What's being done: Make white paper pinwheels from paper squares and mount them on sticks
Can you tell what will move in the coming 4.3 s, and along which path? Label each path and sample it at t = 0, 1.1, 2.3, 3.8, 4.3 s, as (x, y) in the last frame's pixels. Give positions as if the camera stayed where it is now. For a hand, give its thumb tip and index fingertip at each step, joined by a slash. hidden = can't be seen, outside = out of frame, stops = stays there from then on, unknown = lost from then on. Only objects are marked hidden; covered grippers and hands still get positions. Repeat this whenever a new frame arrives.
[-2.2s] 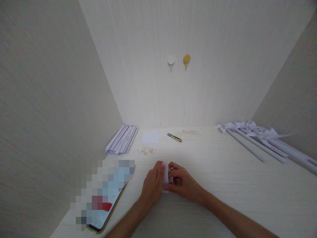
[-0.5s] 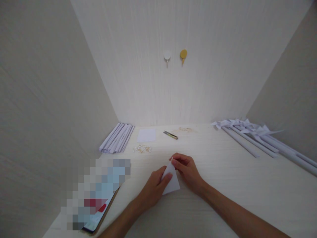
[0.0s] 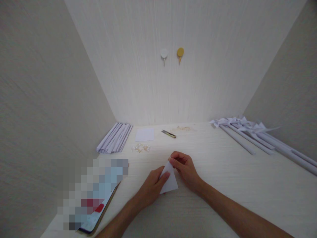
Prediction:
white paper square: (169, 178) (169, 181) (151, 168) (149, 170) (149, 171)
left hand: (171, 171)/(171, 179) (172, 173)/(176, 178) (148, 154)/(149, 158) (145, 153)/(148, 152) (144, 154)/(147, 155)
right hand: (169, 160)/(172, 163) (167, 162)/(172, 170) (161, 172)/(163, 177) (161, 177)/(164, 183) (161, 180)/(164, 185)

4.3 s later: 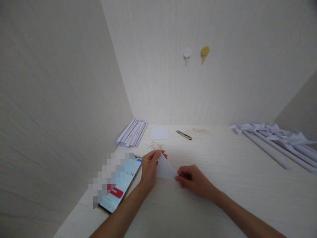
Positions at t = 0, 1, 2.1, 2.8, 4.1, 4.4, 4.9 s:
white paper square: (165, 169) (167, 170) (168, 166) (169, 168) (172, 171) (171, 172) (171, 175)
left hand: (161, 151)/(164, 152) (164, 152)/(166, 155) (170, 155)/(171, 157) (169, 156)/(170, 159) (169, 157)/(172, 160) (178, 165)/(173, 164) (170, 157)/(170, 161)
right hand: (177, 179)/(180, 185) (176, 180)/(183, 185) (178, 175)/(185, 181) (178, 175)/(186, 179) (178, 167)/(183, 176) (178, 168)/(180, 176) (176, 173)/(182, 180)

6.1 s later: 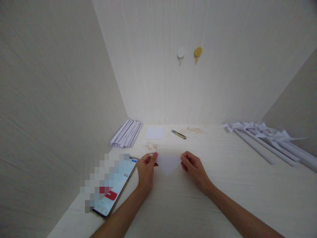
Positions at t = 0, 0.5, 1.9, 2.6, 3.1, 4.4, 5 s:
white paper square: (168, 164) (177, 177) (175, 176) (175, 171) (178, 170) (164, 162) (176, 163)
left hand: (158, 152)/(159, 157) (175, 166)/(177, 170) (174, 167)/(176, 173) (169, 164)/(169, 172) (170, 165)/(169, 171) (162, 152)/(163, 155) (173, 169)/(179, 168)
right hand: (180, 156)/(183, 163) (178, 159)/(183, 165) (176, 165)/(180, 156) (190, 152)/(199, 150) (181, 158)/(184, 162) (175, 165)/(175, 179) (176, 161)/(172, 160)

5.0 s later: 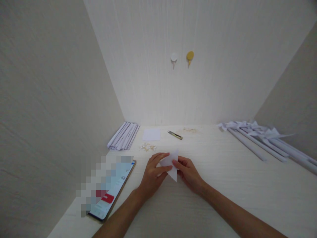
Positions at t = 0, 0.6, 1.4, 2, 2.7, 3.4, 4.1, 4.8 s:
white paper square: (171, 164) (171, 163) (171, 164) (169, 161) (167, 162) (165, 162) (165, 162) (165, 165)
left hand: (168, 170)/(175, 168) (170, 168)/(171, 168) (166, 162)/(166, 165) (169, 167)/(168, 169) (165, 161)/(162, 159) (162, 161)/(162, 159) (166, 165)/(166, 152) (168, 161)/(168, 163)
right hand: (172, 162)/(168, 161) (169, 166)/(168, 166) (174, 159)/(178, 155) (166, 173)/(167, 156) (171, 162)/(172, 166) (173, 170)/(168, 168) (169, 169)/(167, 170) (170, 164)/(176, 162)

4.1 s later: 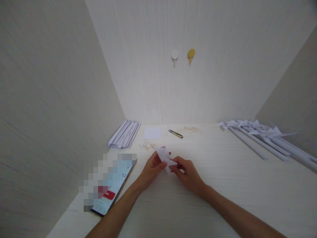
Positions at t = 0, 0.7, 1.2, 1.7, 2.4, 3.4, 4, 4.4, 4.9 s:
white paper square: (165, 159) (166, 163) (176, 171) (176, 172) stops
left hand: (167, 163)/(167, 150) (168, 159)/(168, 161) (177, 170)/(179, 169) (177, 172)/(179, 170) (177, 173)/(179, 172) (177, 172)/(178, 172) (178, 173)/(178, 176) stops
right hand: (169, 167)/(167, 167) (171, 161)/(176, 160) (176, 156)/(174, 156) (177, 156)/(176, 157) (177, 157)/(176, 158) (177, 156)/(176, 158) (178, 157)/(180, 159) (178, 157)/(181, 159) (179, 155)/(184, 159)

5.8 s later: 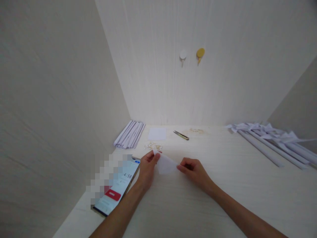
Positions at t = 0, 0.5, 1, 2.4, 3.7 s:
right hand: (177, 166)/(182, 172) (175, 172)/(181, 179) (175, 175)/(182, 181) stops

